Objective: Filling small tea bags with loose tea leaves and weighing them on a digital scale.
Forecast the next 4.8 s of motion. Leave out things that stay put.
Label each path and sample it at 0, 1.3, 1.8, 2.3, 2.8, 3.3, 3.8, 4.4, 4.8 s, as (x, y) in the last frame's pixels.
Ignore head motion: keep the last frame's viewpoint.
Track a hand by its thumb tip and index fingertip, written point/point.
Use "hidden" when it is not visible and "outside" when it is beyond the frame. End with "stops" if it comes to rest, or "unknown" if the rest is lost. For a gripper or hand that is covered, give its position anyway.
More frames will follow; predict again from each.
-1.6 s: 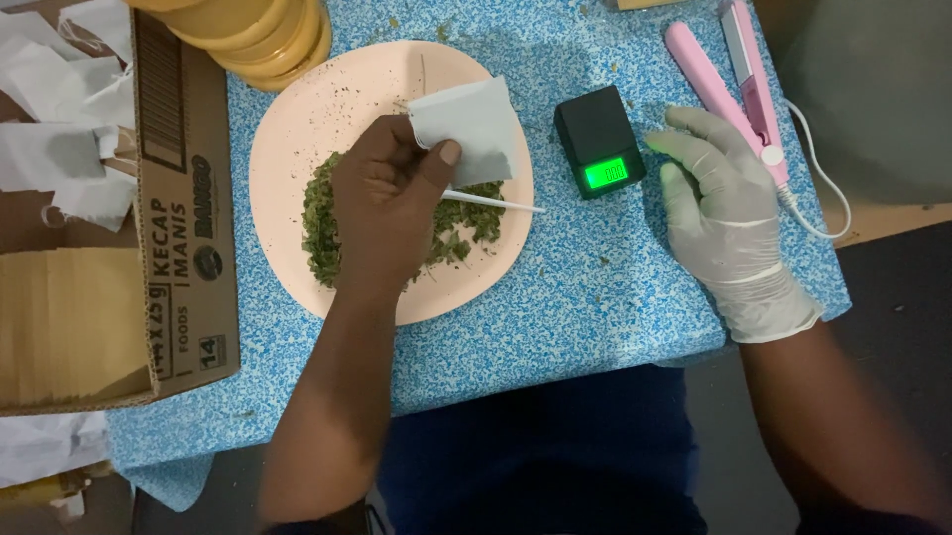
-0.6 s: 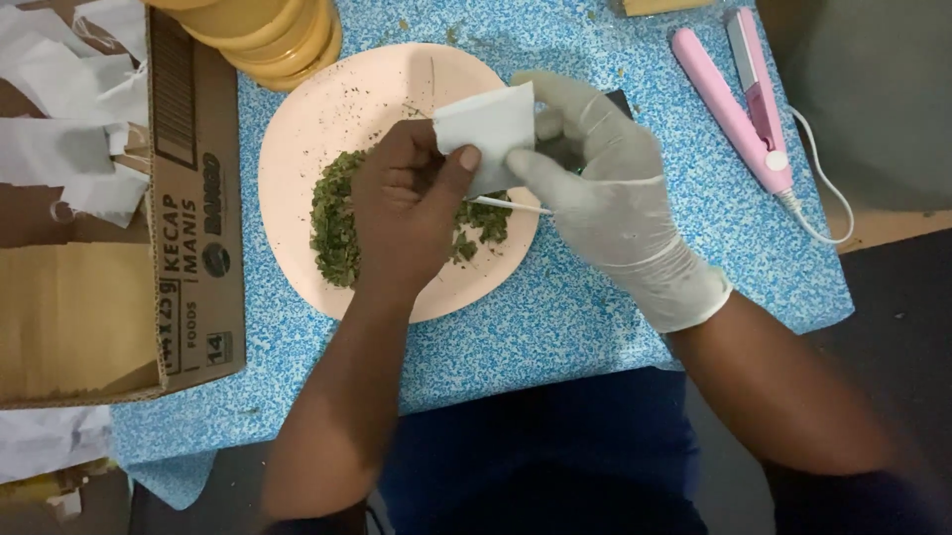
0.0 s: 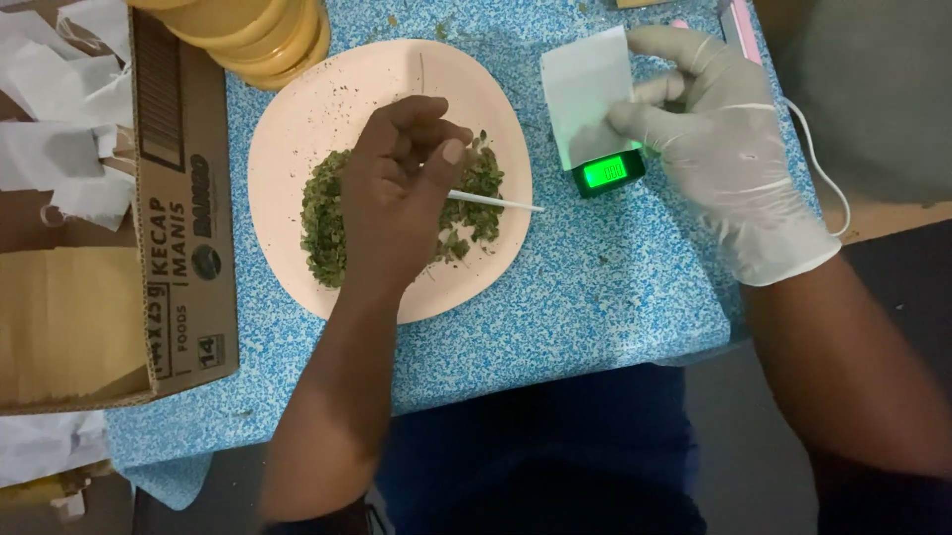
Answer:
white paper tea bag: (589, 95) (596, 110) (596, 110) (596, 110) (596, 110) (596, 110) (596, 110) (596, 110) (570, 113)
left hand: (455, 145)/(443, 110) (450, 143)/(442, 110) (449, 142)/(441, 110) (451, 142)/(443, 110) (451, 142)/(443, 110) (450, 143)/(443, 112) (451, 141)/(444, 111) (378, 120)/(365, 89) (250, 120)/(239, 93)
right hand: (612, 113)/(627, 37) (661, 85)/(658, 47) (661, 88)/(659, 51) (662, 88)/(661, 51) (661, 88)/(661, 50) (660, 88)/(660, 51) (663, 86)/(662, 52) (616, 58)/(624, 23) (590, 64)/(578, 19)

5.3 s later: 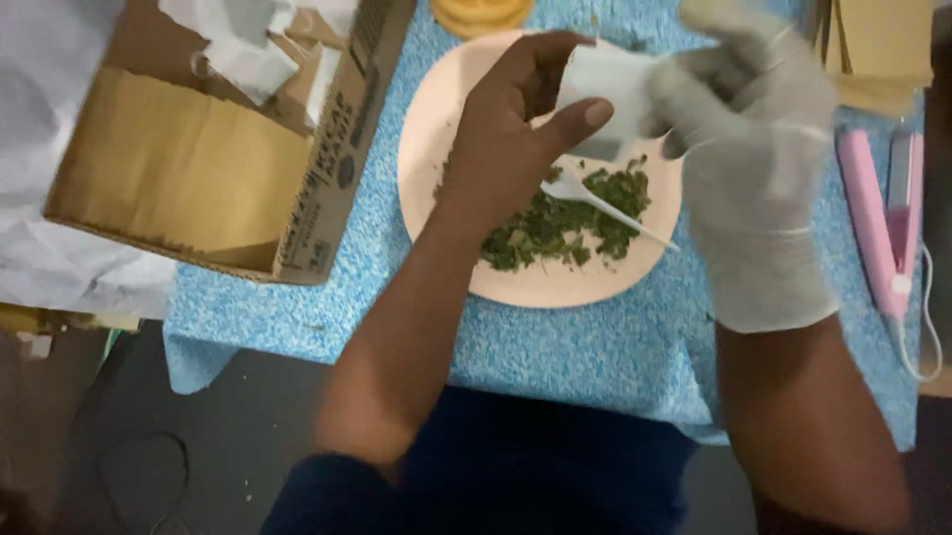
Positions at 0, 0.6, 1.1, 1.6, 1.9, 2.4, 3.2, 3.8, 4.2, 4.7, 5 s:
white paper tea bag: (610, 100) (554, 76) (557, 96) (557, 133) (566, 157) (568, 168) (571, 170) (573, 169) (573, 159) (568, 92) (588, 101)
white plastic spoon: (599, 204) (599, 204) (596, 191) (696, 133) (682, 134) (670, 134) (666, 121) (670, 116) (683, 97) (584, 183) (596, 193)
left hand: (601, 108)/(591, 51) (534, 64)/(535, 51) (541, 69)/(553, 58) (549, 95)/(515, 129) (562, 117)/(527, 146) (571, 127)/(543, 161) (571, 123)/(535, 156) (572, 122)/(533, 152) (567, 116)/(533, 148) (532, 56)/(556, 66) (558, 66)/(583, 63)
right hand: (659, 82)/(681, 22) (618, 182)/(626, 149) (625, 204)/(636, 207) (751, 142)/(754, 128) (743, 134)/(750, 116) (723, 128)/(726, 121) (721, 124)/(730, 103) (729, 123)/(735, 103) (752, 105)/(755, 85) (617, 183)/(626, 185) (640, 143)/(645, 104)

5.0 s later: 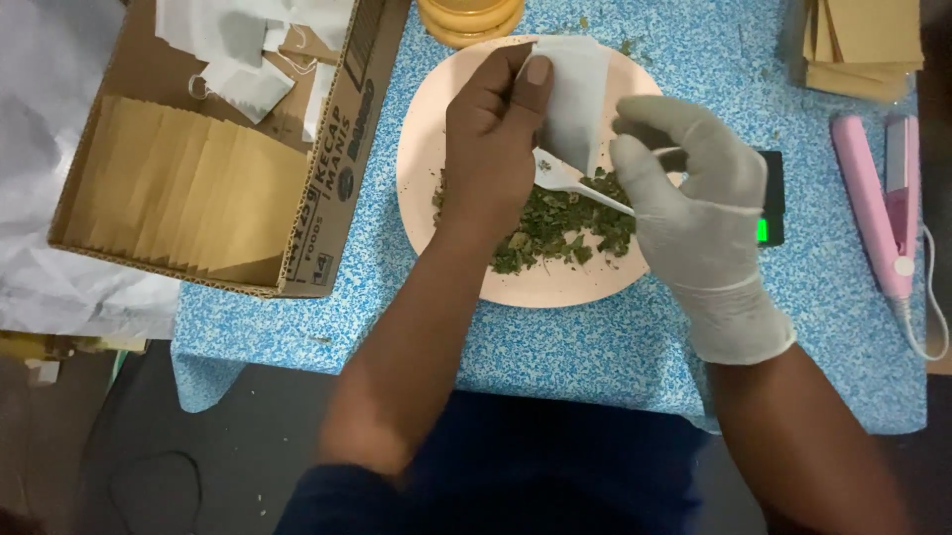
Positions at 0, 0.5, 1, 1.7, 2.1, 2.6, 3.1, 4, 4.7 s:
white paper tea bag: (570, 101) (621, 105) (623, 110) (619, 115) (612, 117) (610, 110) (606, 102) (804, 131) (782, 145)
left hand: (537, 68)/(562, 64) (562, 78)/(577, 57) (579, 103)/(575, 82) (584, 105)/(605, 94) (599, 118)/(601, 57) (593, 110)/(563, 23) (597, 112)/(571, 35) (614, 115)/(593, 50) (627, 130)/(621, 74)
right hand: (624, 139)/(625, 100) (661, 112)/(654, 95) (665, 121)/(662, 96) (650, 126)/(636, 118) (644, 127)/(639, 114) (615, 147)/(628, 99) (618, 156)/(640, 99) (819, 173)/(851, 120) (804, 184)/(840, 131)

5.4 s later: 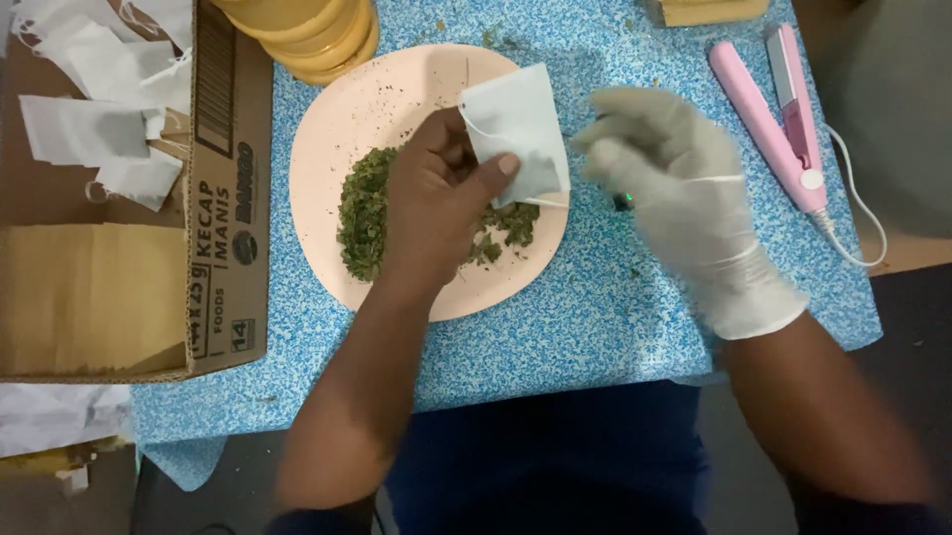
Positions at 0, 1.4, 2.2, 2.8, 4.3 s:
white paper tea bag: (516, 134) (491, 122) (497, 123) (500, 125) (553, 125)
left hand: (512, 161)/(496, 122) (487, 148)/(461, 96) (494, 151)/(466, 96) (498, 149)/(472, 97) (521, 163)/(505, 113)
right hand: (601, 156)/(587, 99) (664, 150)/(644, 142) (738, 181)/(685, 165) (721, 191)/(683, 170) (589, 149)/(596, 65)

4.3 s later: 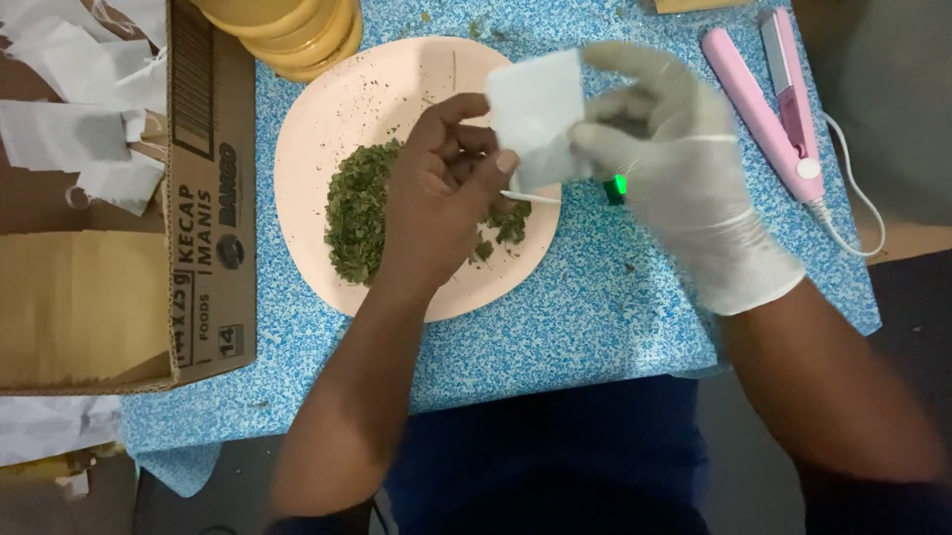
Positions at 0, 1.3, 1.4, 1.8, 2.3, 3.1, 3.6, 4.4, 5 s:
white paper tea bag: (538, 117) (630, 104) (629, 107) stops
left hand: (507, 158)/(489, 106) (491, 143)/(479, 96) (490, 143)/(478, 97) (488, 142)/(476, 98) (484, 140)/(469, 95) stops
right hand: (576, 142)/(582, 54) (659, 111)/(684, 39) (659, 104)/(684, 40) (704, 88)/(708, 47) (722, 79)/(718, 40) stops

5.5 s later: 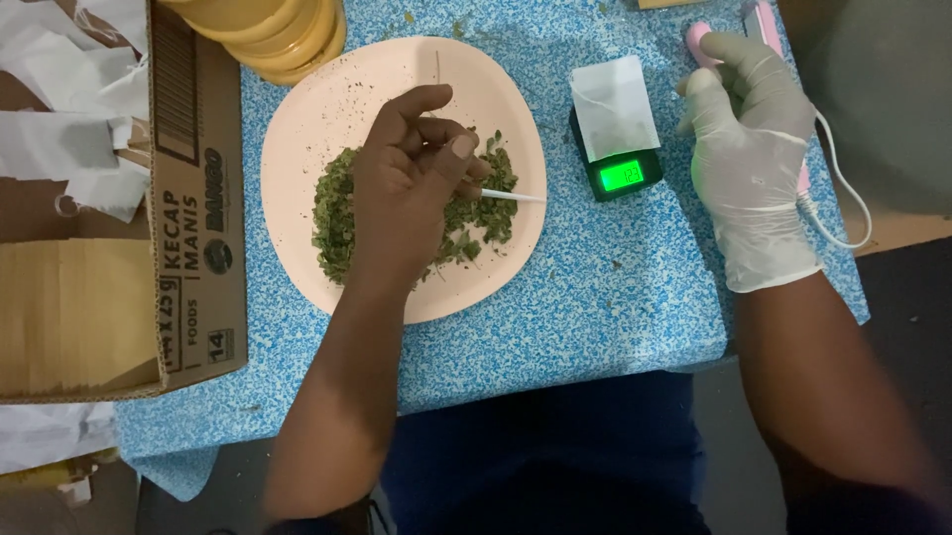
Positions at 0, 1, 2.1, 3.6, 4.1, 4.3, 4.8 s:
white paper tea bag: (614, 108) (614, 108) (614, 108) (504, 144) (487, 136) (481, 134) (479, 132)
left hand: (463, 140)/(450, 97) (464, 140)/(451, 97) (460, 141)/(449, 98) (469, 164)/(472, 121) (466, 156)/(463, 118) (462, 153)/(459, 115) (463, 151)/(454, 107)
right hand: (703, 76)/(697, 36) (702, 77)/(698, 35) (673, 65)/(663, 39) (574, 57)/(555, 7) (642, 119)/(616, 87) stops

